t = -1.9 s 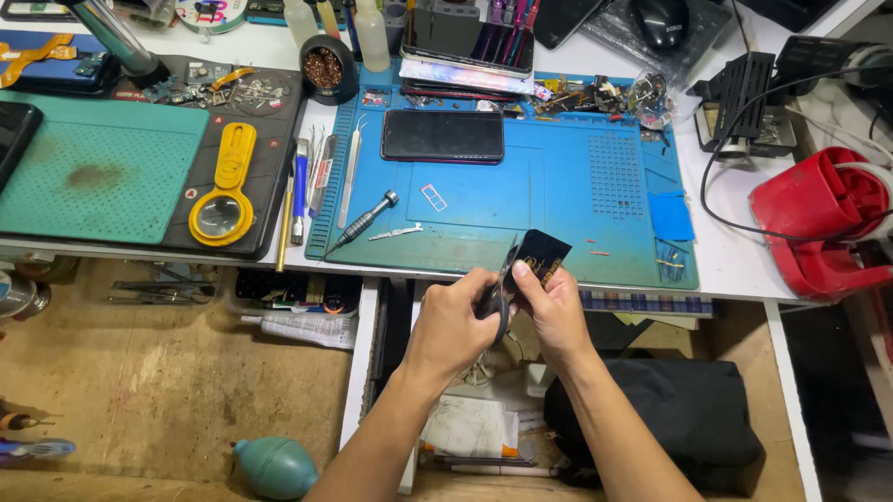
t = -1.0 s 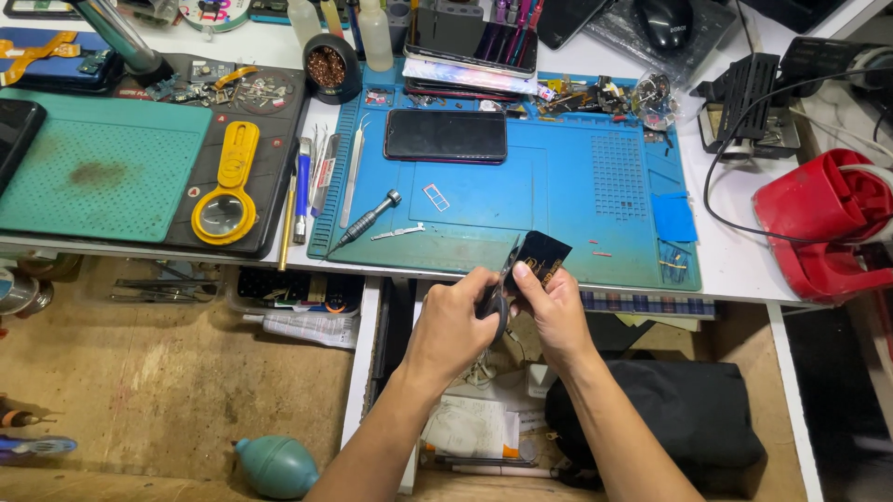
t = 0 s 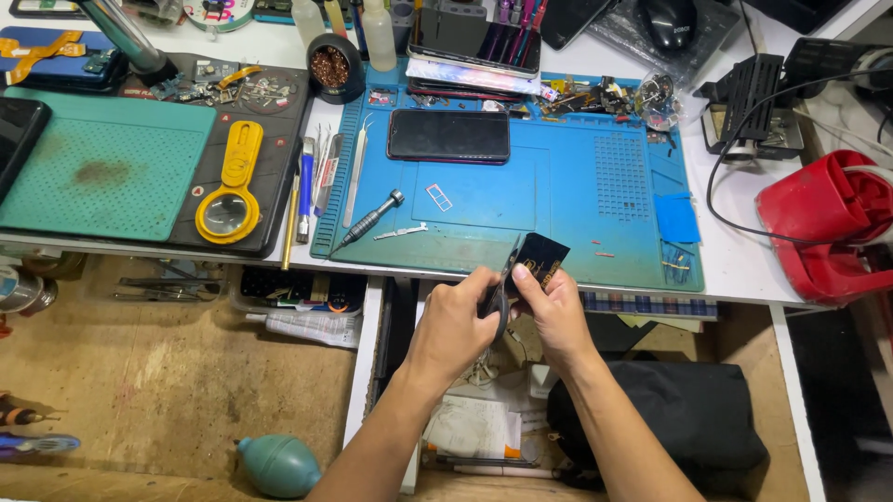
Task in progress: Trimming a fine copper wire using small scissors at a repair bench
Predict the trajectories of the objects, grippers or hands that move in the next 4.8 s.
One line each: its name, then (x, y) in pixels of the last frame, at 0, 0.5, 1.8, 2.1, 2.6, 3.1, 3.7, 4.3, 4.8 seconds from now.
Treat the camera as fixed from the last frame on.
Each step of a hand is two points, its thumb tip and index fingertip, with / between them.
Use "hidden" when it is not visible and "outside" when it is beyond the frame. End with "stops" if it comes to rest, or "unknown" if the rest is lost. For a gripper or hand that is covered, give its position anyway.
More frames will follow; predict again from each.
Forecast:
left hand: (496, 312)/(502, 288) (494, 311)/(501, 288) (498, 310)/(501, 286) (507, 305)/(505, 286) (513, 298)/(507, 285) (515, 298)/(504, 281) (504, 307)/(498, 283) stops

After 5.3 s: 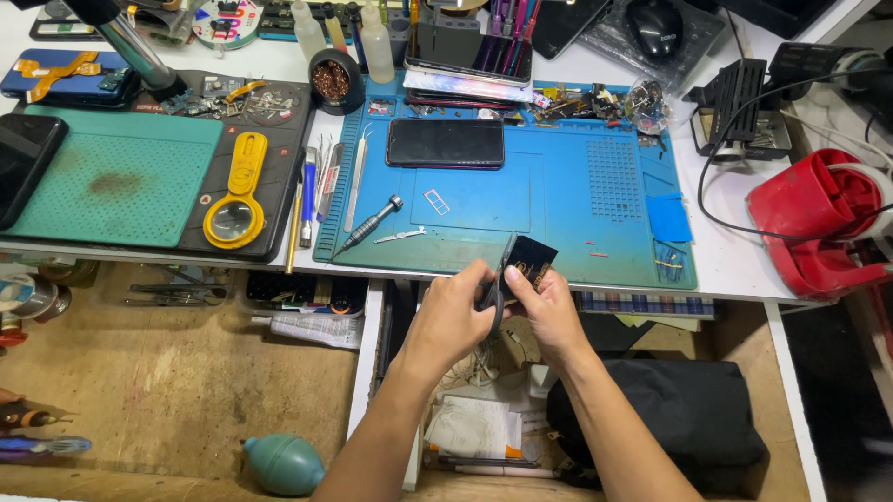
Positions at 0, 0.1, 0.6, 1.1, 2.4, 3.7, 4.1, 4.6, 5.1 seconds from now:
small black-handled scissors: (498, 282) (499, 281) (499, 281) (491, 281) (426, 240) (439, 244) stops
black card with gold lettering: (529, 264) (530, 263) (528, 263) (535, 259) (468, 233) (477, 240) stops
left hand: (500, 309)/(496, 288) (501, 309)/(497, 290) (503, 308)/(496, 290) (503, 300)/(493, 287) (454, 254)/(430, 228) (462, 259)/(442, 231) stops
right hand: (503, 269)/(495, 279) (504, 270)/(497, 282) (501, 268)/(494, 278) (515, 263)/(509, 273) (493, 347)/(496, 354) (490, 347)/(489, 342) (486, 345)/(485, 340) (492, 345)/(487, 338) (491, 342)/(501, 341)

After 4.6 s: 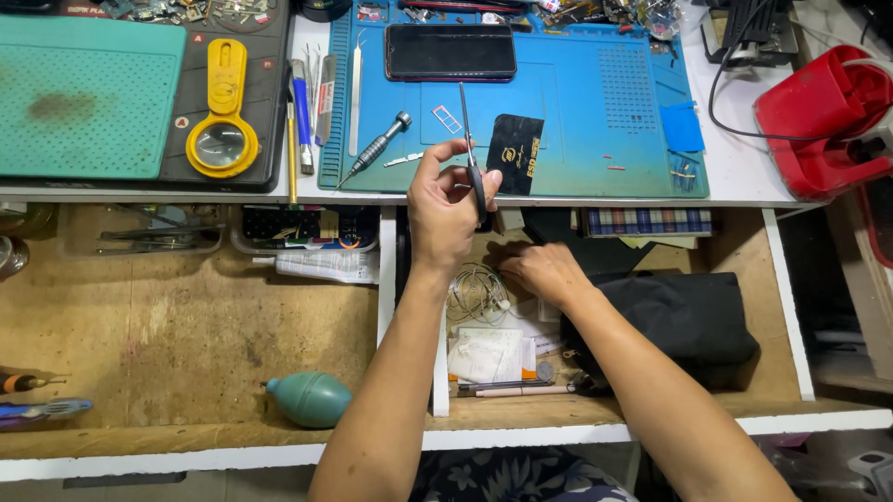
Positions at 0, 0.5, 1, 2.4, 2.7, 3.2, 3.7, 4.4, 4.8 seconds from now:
small black-handled scissors: (472, 160) (470, 159) (471, 160) (477, 160) (476, 161) (476, 161) (485, 175) (134, 326) (70, 284)
black card with gold lettering: (513, 153) (514, 154) (510, 156) (518, 159) (516, 159) (522, 163) (524, 176) (167, 282) (175, 252)
left hand: (501, 177)/(474, 148) (499, 176)/(472, 146) (500, 175)/(473, 149) (506, 177)/(480, 148) (504, 178)/(479, 149) (506, 180)/(474, 148) (513, 193)/(479, 144) (170, 306)/(126, 313) (101, 253)/(53, 267)
right hand: (508, 272)/(501, 267) (508, 269)/(516, 268) (514, 264)/(517, 270) (513, 269)/(517, 264) (513, 267)/(518, 262) (508, 265)/(518, 262) (537, 225)/(538, 222) (538, 199)/(536, 193) (546, 195)/(545, 192)

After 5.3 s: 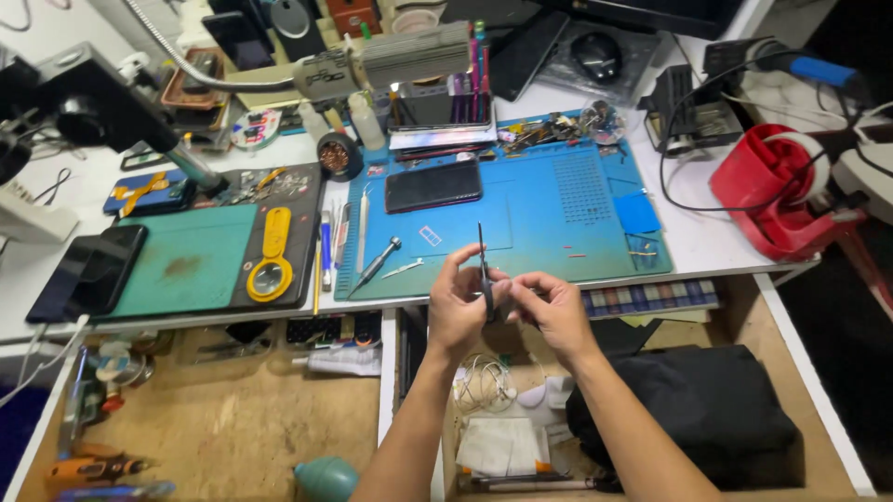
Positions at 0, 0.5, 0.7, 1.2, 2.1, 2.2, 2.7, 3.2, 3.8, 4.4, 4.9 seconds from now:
small black-handled scissors: (484, 273) (419, 269) (402, 270) (434, 274) (444, 281) (442, 280) (448, 281) (496, 297) stops
thin black sliver of card: (479, 278) (459, 276) (445, 270) (476, 288) (485, 283) (484, 283) (486, 283) (513, 264) stops
left hand: (510, 285)/(483, 244) (450, 273)/(425, 247) (435, 267)/(408, 246) (467, 281)/(444, 251) (479, 285)/(448, 246) (476, 283)/(447, 246) (482, 285)/(453, 249) (511, 314)/(509, 298) (500, 314)/(499, 305) (493, 315)/(491, 315) (490, 316)/(490, 315)
right hand: (508, 287)/(506, 285) (466, 323)/(466, 324) (420, 380)/(429, 377) (490, 289)/(470, 305) (490, 282)/(482, 314) (495, 278)/(479, 310) (493, 283)/(485, 301) (520, 261)/(512, 275) (515, 267)/(511, 276) stops

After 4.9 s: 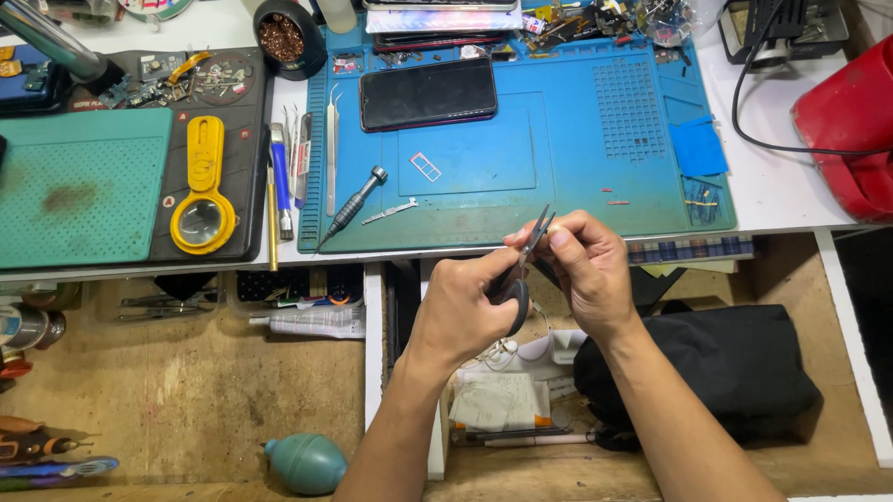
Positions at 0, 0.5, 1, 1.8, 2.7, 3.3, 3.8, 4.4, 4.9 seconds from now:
small black-handled scissors: (522, 262) (521, 262) (522, 262) (522, 263) (458, 241) (466, 249) (466, 248) (468, 248) (464, 239)
thin black sliver of card: (544, 230) (545, 230) (546, 230) (546, 232) (527, 244) (526, 248) (525, 245) (523, 241) (509, 248)
left hand: (515, 292)/(516, 291) (515, 291)/(518, 289) (517, 292)/(518, 289) (514, 292)/(519, 289) (502, 250)/(474, 203) (515, 257)/(464, 192) (514, 256)/(460, 193) (516, 253)/(457, 192) (504, 246)/(444, 189)
right hand: (555, 230)/(546, 242) (553, 230)/(545, 243) (554, 232)/(545, 243) (556, 232)/(548, 245) (541, 239)/(534, 262) (535, 245)/(529, 269) (538, 242)/(523, 263) (531, 238)/(519, 262) (509, 256)/(513, 272)

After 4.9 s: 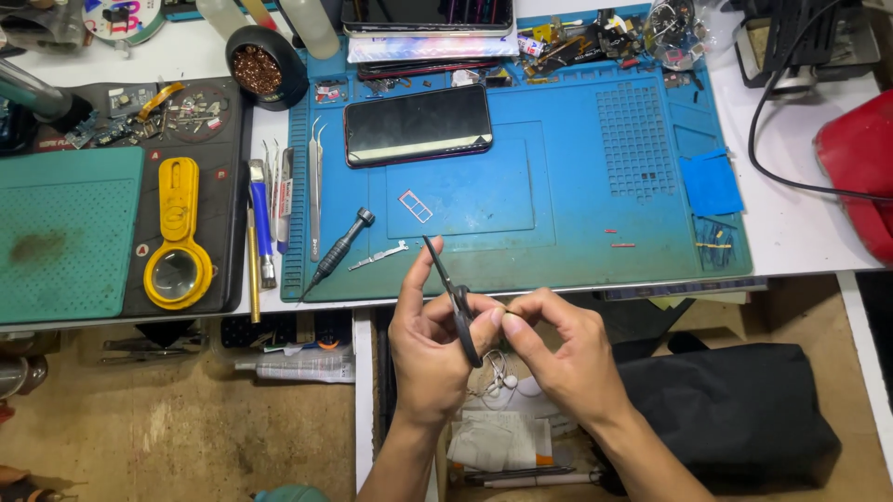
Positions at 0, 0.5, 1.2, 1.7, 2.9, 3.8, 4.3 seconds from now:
small black-handled scissors: (456, 300) (497, 315) (506, 318) (506, 316) (500, 313) (446, 291) (454, 292)
thin black sliver of card: (505, 310) (530, 287) (528, 282) (528, 283) (521, 277) (502, 302) (500, 307)
left hand: (500, 312)/(435, 241) (530, 331)/(520, 293) (502, 354)/(512, 332) (503, 343)/(509, 336) (507, 338)/(514, 323) (489, 305)/(472, 278) (498, 308)/(478, 280)
right hand: (506, 319)/(510, 334) (538, 289)/(524, 311) (533, 283)/(534, 298) (532, 283)/(534, 298) (530, 276)/(527, 294) (535, 282)/(508, 313) (505, 308)/(498, 301)

